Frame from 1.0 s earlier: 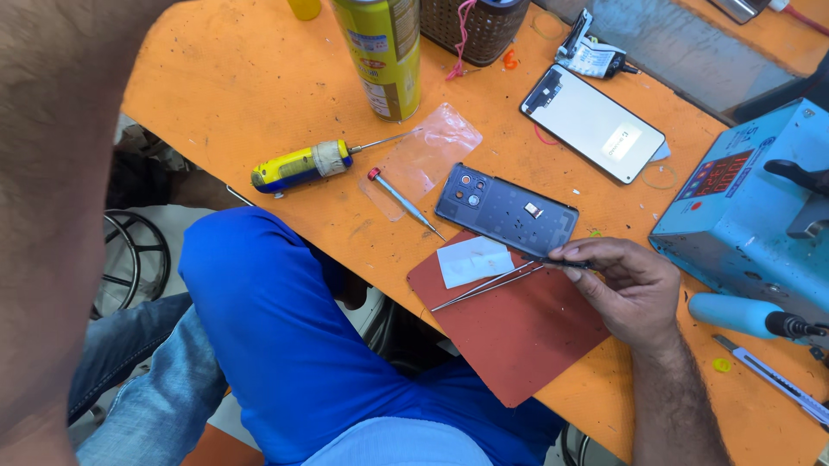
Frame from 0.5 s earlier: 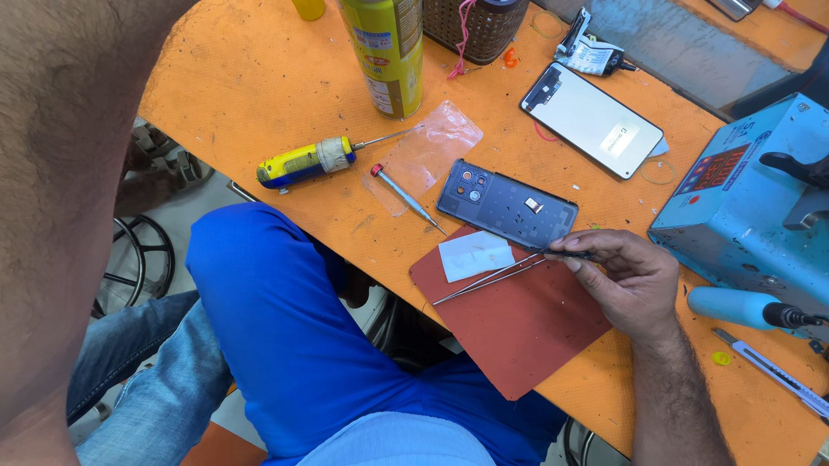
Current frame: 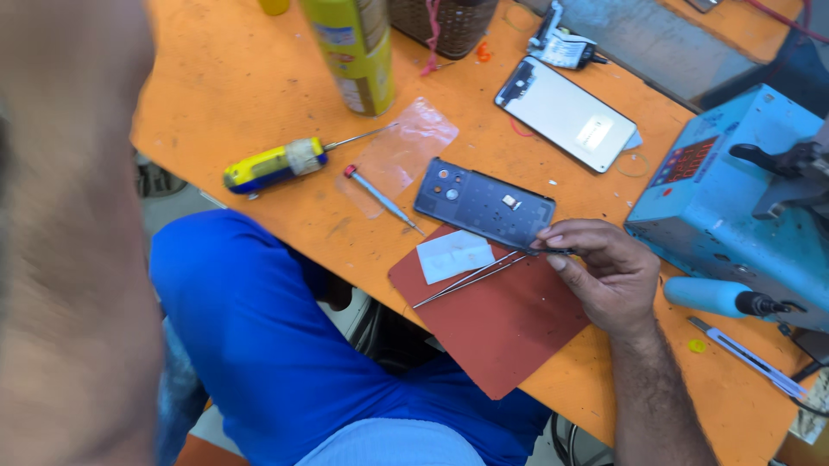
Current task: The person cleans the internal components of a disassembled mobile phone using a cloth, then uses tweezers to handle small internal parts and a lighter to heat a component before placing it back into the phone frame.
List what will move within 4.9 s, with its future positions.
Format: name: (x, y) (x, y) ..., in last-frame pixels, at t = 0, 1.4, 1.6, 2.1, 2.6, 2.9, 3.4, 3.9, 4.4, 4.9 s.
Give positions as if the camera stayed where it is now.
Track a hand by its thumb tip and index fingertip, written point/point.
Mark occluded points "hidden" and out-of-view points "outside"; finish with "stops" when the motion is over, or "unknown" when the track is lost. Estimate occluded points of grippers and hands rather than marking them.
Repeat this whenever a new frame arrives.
small black phone speaker module: (554, 251) (530, 237) (531, 242) (529, 242) (536, 245) (545, 254) (540, 252) (542, 249) (567, 242) (567, 239)
pink and white toothbrush: hidden (547, 257) (542, 254) (545, 259) (527, 273) (532, 240) (490, 232) (540, 251) (535, 243) (490, 194)
left hand: outside (507, 291)/(553, 250) (505, 285)/(548, 247) (506, 295)/(551, 258) (505, 286)/(550, 251) (492, 273)/(535, 236) (476, 263)/(493, 218) (486, 282)/(529, 231) (487, 277)/(527, 234) (468, 248)/(505, 197)
right hand: (553, 259)/(556, 246) (553, 254)/(559, 247) (550, 255)/(558, 249) (549, 258)/(557, 251) (551, 256)/(558, 250) (549, 257)/(556, 246) (545, 262)/(553, 247) (551, 260)/(555, 248) (577, 257)/(577, 248) (593, 249)/(590, 244)

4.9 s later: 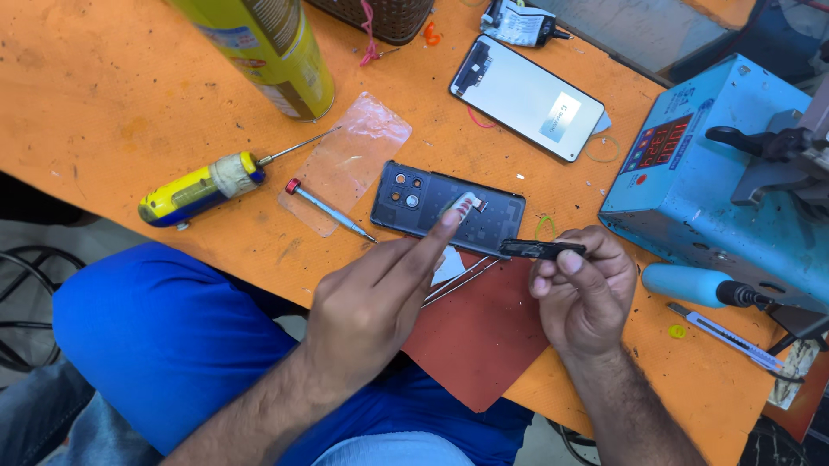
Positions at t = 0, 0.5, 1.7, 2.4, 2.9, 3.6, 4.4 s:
small black phone speaker module: (541, 250) (536, 279) (517, 296) (498, 306) (496, 306) (502, 326) (495, 325)
pink and white toothbrush: (451, 217) (469, 244) (403, 163) (337, 162) stops
yellow and blue screwdriver: (227, 177) (227, 177) (227, 177) (211, 166) (251, 204) (408, 396) (413, 393)
left hand: (431, 282)/(465, 229) (445, 281)/(465, 233) (364, 199)/(402, 154) (265, 203)/(243, 133) (273, 234)/(263, 161) (383, 438)/(417, 367) (387, 431)/(419, 368)
right hand: (570, 260)/(566, 254) (559, 271)/(552, 259) (515, 294)/(501, 266) (497, 310)/(493, 289) (496, 307)/(486, 283) (520, 357)/(490, 300) (508, 361)/(499, 296)

